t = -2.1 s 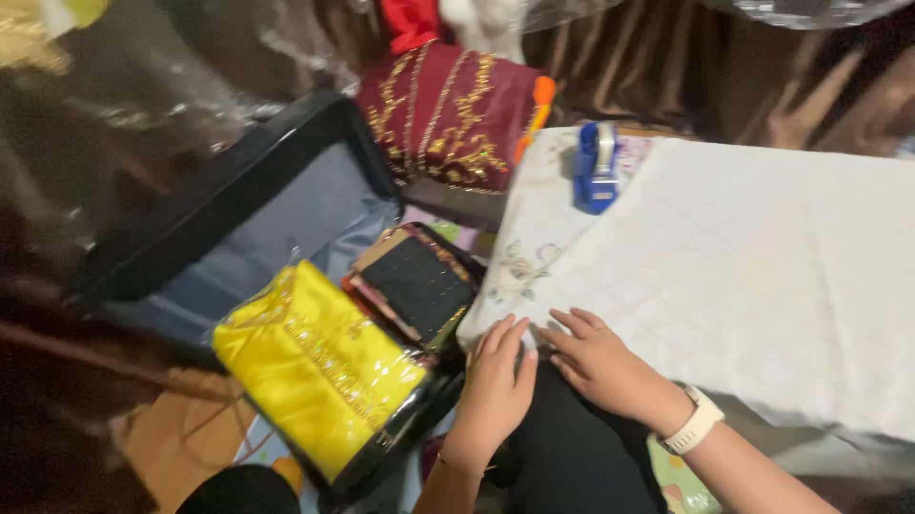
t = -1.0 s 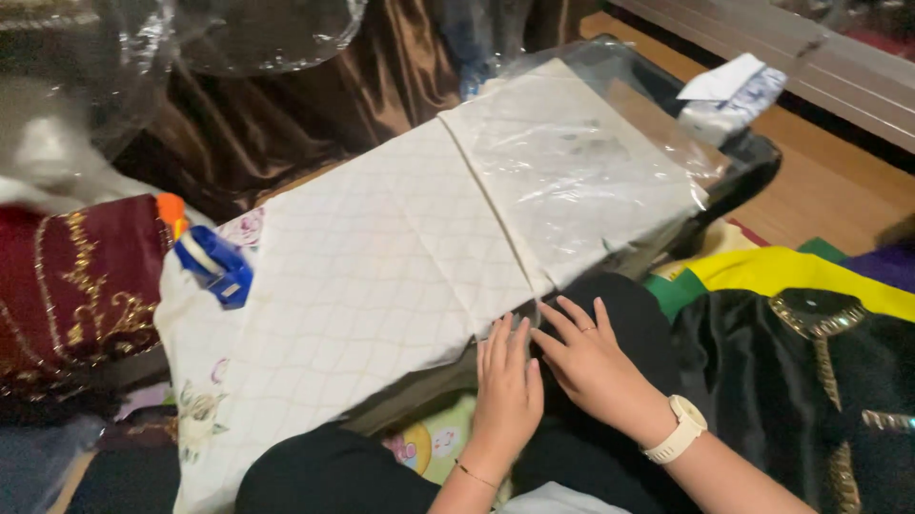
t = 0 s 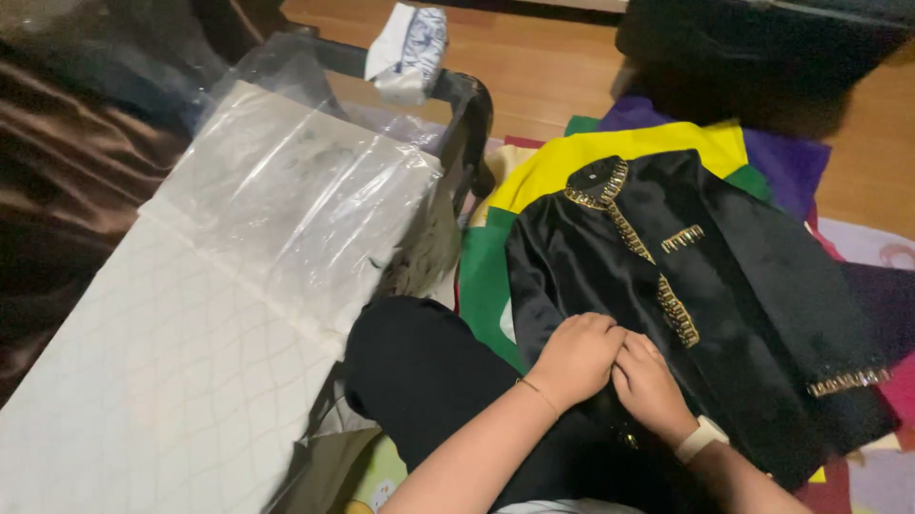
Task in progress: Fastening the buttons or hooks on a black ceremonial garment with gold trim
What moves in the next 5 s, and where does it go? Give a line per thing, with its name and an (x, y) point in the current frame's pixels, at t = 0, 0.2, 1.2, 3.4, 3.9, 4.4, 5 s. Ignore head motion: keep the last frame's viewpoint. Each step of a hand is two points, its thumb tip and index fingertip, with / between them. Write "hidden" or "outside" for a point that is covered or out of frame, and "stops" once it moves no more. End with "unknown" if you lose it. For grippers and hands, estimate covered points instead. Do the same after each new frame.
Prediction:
black satin jacket with gold trim: (686, 307) (686, 307) (700, 309) (524, 331) (364, 458) (341, 499) outside
left hand: (615, 347)/(615, 342) (608, 338)/(613, 326) (582, 352)/(581, 344) unknown
right hand: (612, 367)/(602, 342) (639, 362)/(630, 347) (656, 355)/(667, 362) (536, 321)/(546, 295) (564, 373)/(535, 358) (503, 281)/(477, 232) (197, 208)/(153, 156)

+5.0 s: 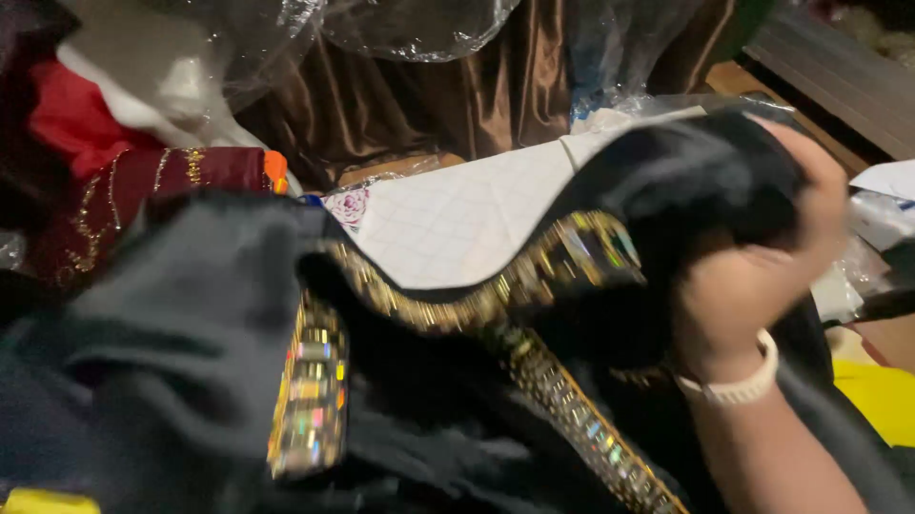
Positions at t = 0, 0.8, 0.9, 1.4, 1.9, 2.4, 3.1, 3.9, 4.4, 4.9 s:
black satin jacket with gold trim: (457, 400) (498, 345) (499, 350) (489, 351) (480, 328) (475, 335) stops
left hand: (163, 340)/(136, 342) (327, 289)/(283, 262) (371, 276)/(358, 244) (432, 349)/(417, 316) (357, 269)/(366, 263) (394, 306)/(409, 299) (431, 292)/(435, 291) (432, 292)/(436, 293) (336, 268)/(348, 254) (296, 301)/(279, 289)
right hand: (700, 184)/(758, 136) (549, 283)/(541, 277) (515, 298)/(509, 294) (488, 295)/(489, 293) (515, 229)/(511, 232) (468, 297)/(472, 300) (466, 290)/(466, 277) (466, 303)/(454, 302) (465, 262)/(452, 243) (494, 223)/(502, 212)

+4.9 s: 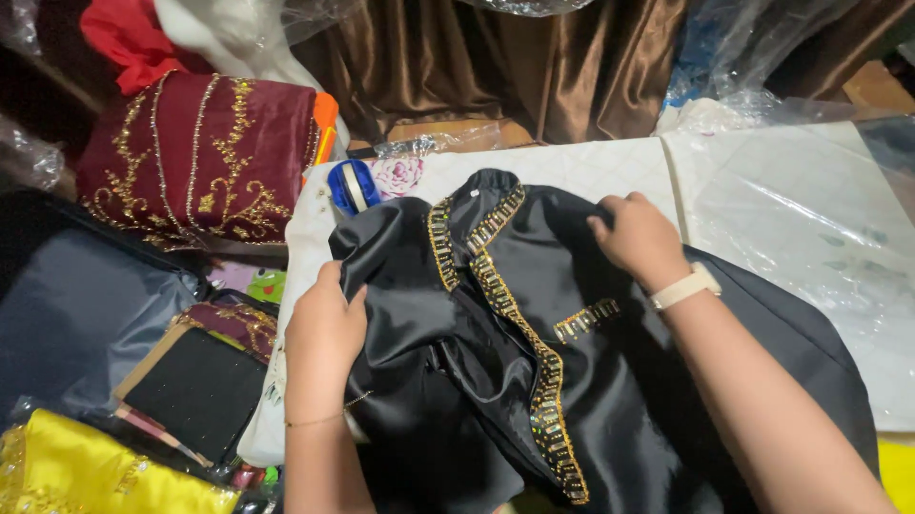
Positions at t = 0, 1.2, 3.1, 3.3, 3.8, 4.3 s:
black satin jacket with gold trim: (550, 350) (582, 306) (587, 384) (581, 374) (590, 373) (595, 375)
left hand: (364, 291)/(346, 271) (536, 483)/(525, 472) outside outside/(535, 497) (581, 445)/(575, 395) (581, 348)/(572, 317)
right hand: (598, 224)/(607, 210) (597, 464)/(605, 446) outside/(611, 492) (599, 482)/(618, 453) (638, 508)/(632, 473) outside/(665, 479)

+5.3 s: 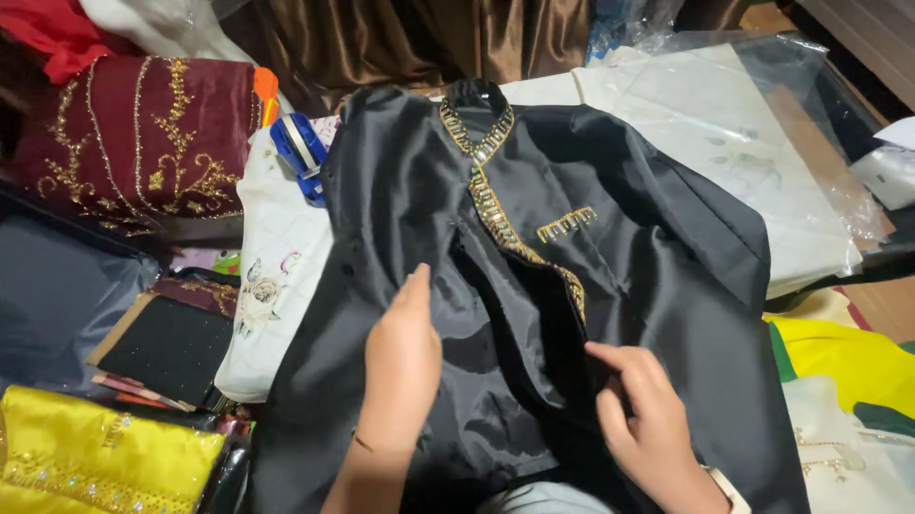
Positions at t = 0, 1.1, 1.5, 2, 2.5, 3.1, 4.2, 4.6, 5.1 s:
black satin jacket with gold trim: (522, 300) (512, 276) (513, 265) (519, 276) (524, 279) (522, 280) (526, 275) (519, 277) (518, 280)
left hand: (422, 328)/(421, 272) (462, 242)/(457, 212) (445, 238)/(451, 207) (479, 198)/(467, 190) (483, 194)/(474, 186) (476, 193)/(478, 191) (476, 200)/(487, 183) (483, 205)/(493, 185) (474, 175)/(475, 174)
right hand: (607, 395)/(588, 352) (476, 229)/(490, 209) (526, 190)/(523, 182) (500, 212)/(503, 213) (515, 210)/(518, 216) (506, 198)/(506, 183) (492, 183)/(491, 178) (484, 190)/(490, 183) (519, 180)/(523, 179)

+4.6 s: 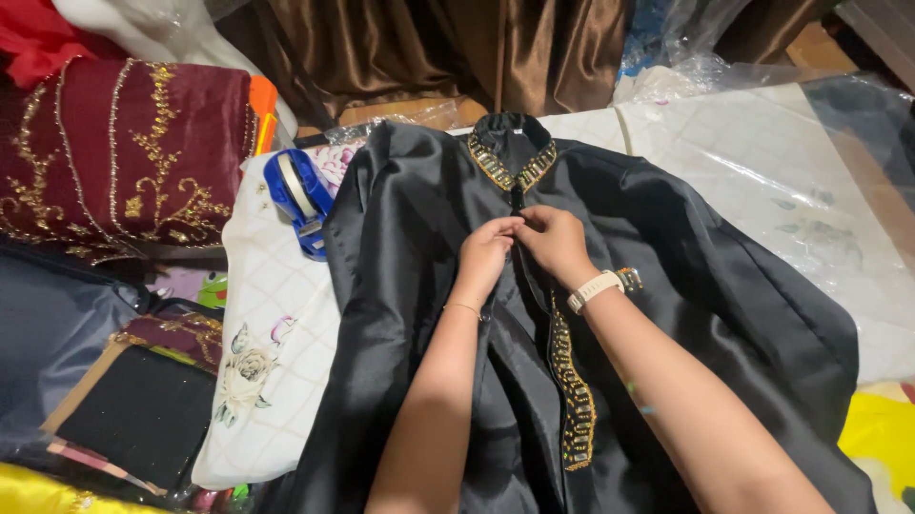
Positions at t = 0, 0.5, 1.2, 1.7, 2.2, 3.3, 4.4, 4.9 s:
black satin jacket with gold trim: (550, 328) (549, 333) (547, 341) (549, 346) stops
left hand: (513, 244)/(525, 222) (504, 211)/(505, 207) (496, 231)/(495, 233) (496, 236)/(497, 234) (501, 234)/(502, 233) (502, 227)/(502, 226) (506, 223)/(505, 223) (492, 223)/(499, 220)
right hand: (515, 227)/(520, 218) (556, 219)/(560, 216) (511, 229)/(508, 218) (511, 241)/(507, 229) (514, 236)/(512, 225) (508, 239)/(514, 231) stops

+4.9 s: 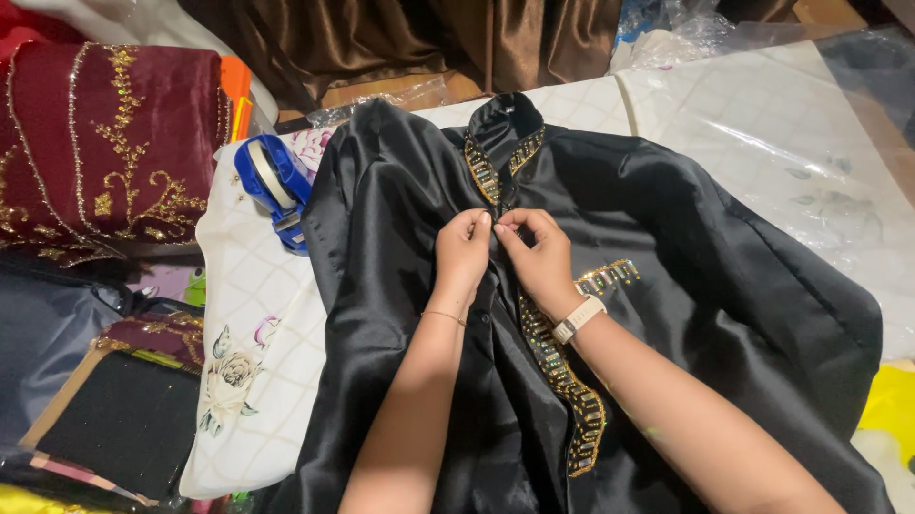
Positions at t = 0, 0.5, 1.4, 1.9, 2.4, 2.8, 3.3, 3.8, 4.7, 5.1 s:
black satin jacket with gold trim: (550, 343) (549, 343) (548, 334) (551, 331) (544, 324) (547, 341) (545, 348) (553, 381) (556, 388) (555, 370)
left hand: (484, 218)/(491, 214) (487, 219)/(493, 218) (491, 207)/(496, 207) (500, 207)/(501, 204) (500, 227)/(491, 185) (510, 284)/(488, 233) outside/(508, 432) outside (548, 360)/(520, 341) (558, 384)/(537, 349)
right hand: (496, 231)/(500, 225) (496, 232)/(501, 224) (503, 210)/(502, 208) (511, 202)/(508, 200) (509, 232)/(507, 192) (521, 296)/(517, 269) (554, 407)/(540, 353) (637, 414)/(608, 387) (608, 459)/(588, 425) (541, 344)/(559, 336)

